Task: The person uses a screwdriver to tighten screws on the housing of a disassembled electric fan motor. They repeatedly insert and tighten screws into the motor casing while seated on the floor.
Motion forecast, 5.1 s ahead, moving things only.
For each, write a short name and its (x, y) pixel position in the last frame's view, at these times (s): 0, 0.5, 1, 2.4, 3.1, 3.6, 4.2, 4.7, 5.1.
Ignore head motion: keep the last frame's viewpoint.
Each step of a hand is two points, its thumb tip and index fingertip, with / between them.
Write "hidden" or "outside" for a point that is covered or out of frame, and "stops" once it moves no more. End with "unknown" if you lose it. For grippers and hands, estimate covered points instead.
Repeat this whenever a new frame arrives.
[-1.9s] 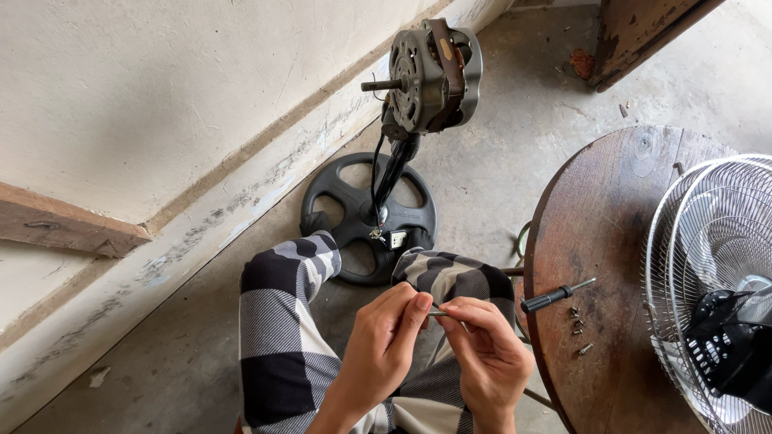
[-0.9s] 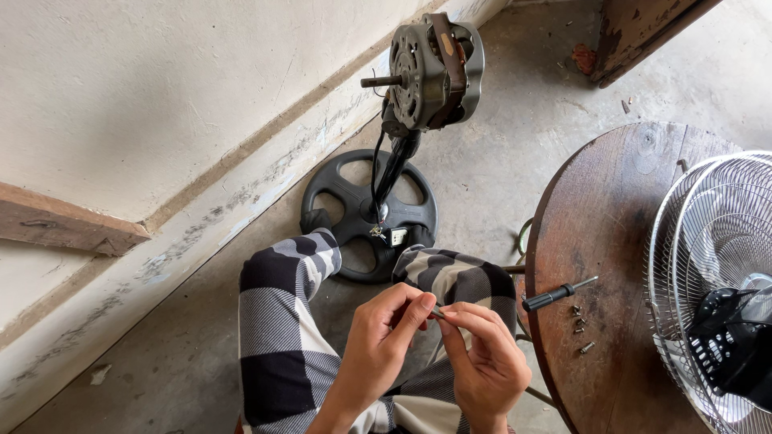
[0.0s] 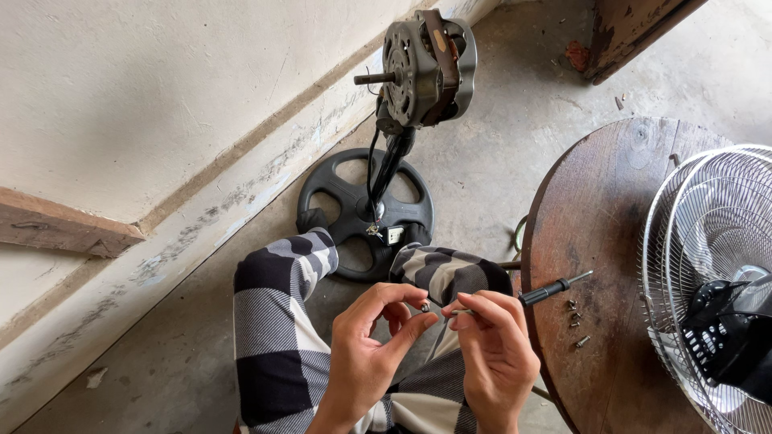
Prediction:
long silver bolt: (457, 312) hidden hidden (426, 312) (397, 274) (391, 212) (400, 150) hidden hidden
small metal nut: (425, 306) (434, 319) (427, 310) (428, 285) (446, 269) (444, 243) (444, 176) (439, 159) (440, 148)
left hand: (435, 319)/(424, 298) (434, 327)/(434, 310) (420, 316)/(427, 301) (415, 301)/(421, 278) (389, 264)/(392, 263) (385, 220)/(387, 211) (397, 159)/(393, 153) (400, 149)/(396, 143) (399, 151)/(395, 146)
right hand: (465, 316)/(464, 295) (443, 331)/(456, 299) (435, 320)/(437, 300) (424, 296)/(425, 285) (451, 274)/(451, 263) (447, 250)/(450, 237) (447, 182)/(451, 171) (442, 164)/(446, 153) (443, 154)/(447, 144)

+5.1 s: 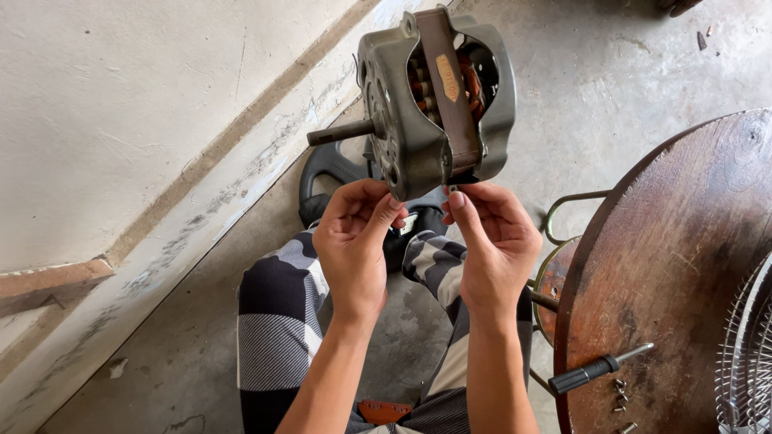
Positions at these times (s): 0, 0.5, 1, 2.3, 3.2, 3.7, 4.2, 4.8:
left hand: (394, 196)/(389, 186) (395, 201)/(392, 185) (401, 206)/(400, 191) (408, 209)/(400, 184) (401, 212)/(400, 191) (419, 217)/(410, 193) (414, 203)/(404, 189) (404, 205)/(397, 192)
right hand: (457, 198)/(463, 182) (452, 193)/(459, 180) (451, 188)/(453, 177) (447, 194)/(445, 184) (452, 186)/(444, 183) (451, 193)/(447, 181) (452, 187)/(447, 178) (445, 196)/(442, 188)

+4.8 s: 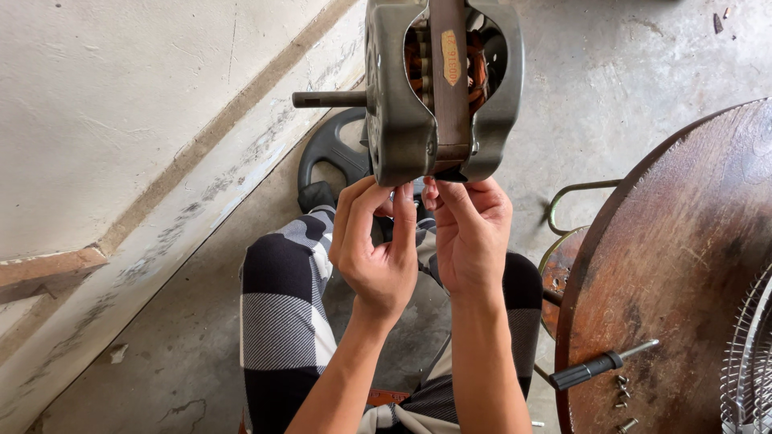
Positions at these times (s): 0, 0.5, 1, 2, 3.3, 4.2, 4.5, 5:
right hand: (447, 180)/(444, 171) (456, 180)/(448, 171) (454, 179)/(446, 171) (459, 186)/(448, 178) (455, 178)/(448, 171) stops

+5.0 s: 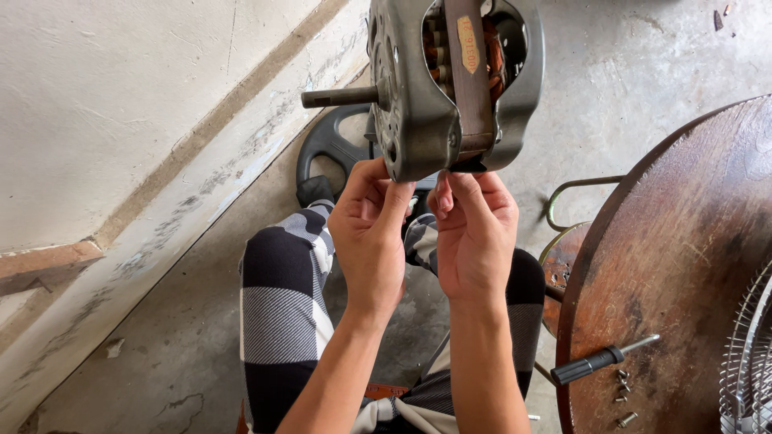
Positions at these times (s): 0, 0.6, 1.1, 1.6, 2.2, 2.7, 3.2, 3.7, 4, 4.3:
right hand: (462, 172)/(453, 170) (461, 171)/(454, 163) (463, 168)/(459, 182) (458, 165)/(454, 162) (459, 167)/(455, 165) (469, 166)/(465, 186) (463, 168)/(459, 163) (466, 173)/(458, 172) (461, 171)/(459, 164) (468, 166)/(462, 179)

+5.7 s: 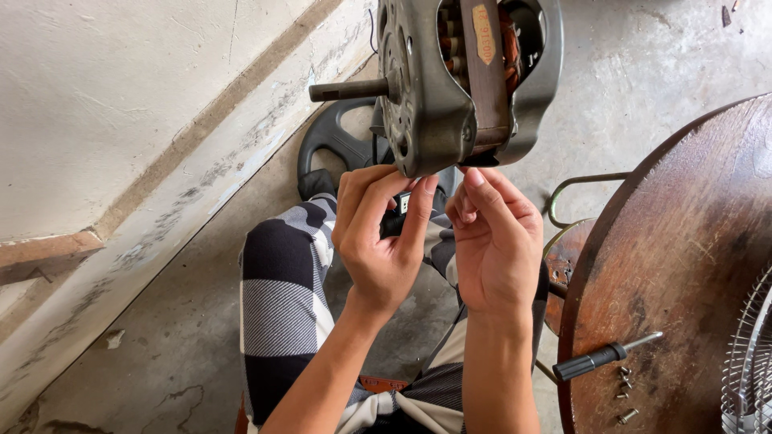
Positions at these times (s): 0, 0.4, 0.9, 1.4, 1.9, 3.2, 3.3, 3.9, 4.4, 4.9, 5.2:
left hand: (432, 180)/(422, 169) (428, 179)/(420, 168) (428, 181)/(422, 169) (418, 170)/(417, 158) (418, 172)/(412, 157) (421, 173)/(419, 160) (422, 173)/(417, 159) (421, 175)/(418, 159) (421, 175)/(415, 159) (424, 182)/(416, 170) (423, 188)/(416, 177)
right hand: (481, 178)/(465, 163) (476, 173)/(461, 171) (475, 182)/(468, 170) (470, 165)/(465, 159) (479, 164)/(472, 170) (474, 163)/(467, 161) (476, 162)/(468, 165) (471, 165)/(473, 158) (483, 161)/(471, 177) (468, 169)/(466, 162) (477, 161)/(475, 176)

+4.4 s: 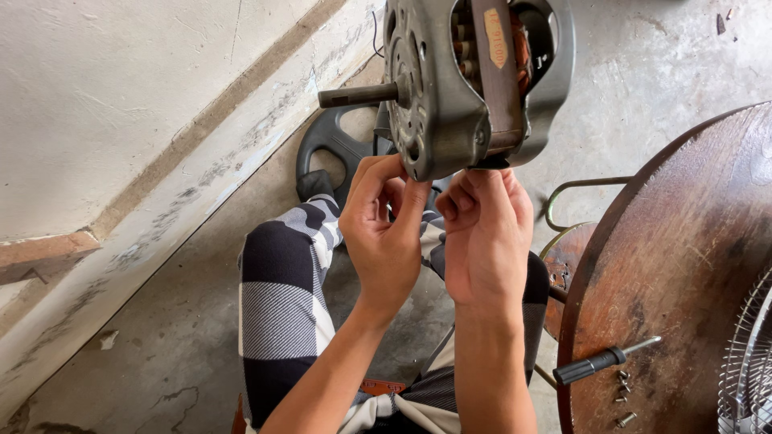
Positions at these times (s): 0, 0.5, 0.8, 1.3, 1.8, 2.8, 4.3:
left hand: (427, 175)/(421, 160) (431, 182)/(423, 171) (430, 188)/(423, 177) (416, 197)/(421, 175) (422, 200)/(423, 178) (417, 205)/(420, 170) (408, 200)/(415, 165)
right hand: (490, 162)/(478, 178) (474, 170)/(472, 162) (484, 161)/(481, 176) (474, 166)/(473, 154) (483, 162)/(485, 183) (483, 161)/(480, 176) (482, 161)/(477, 158)

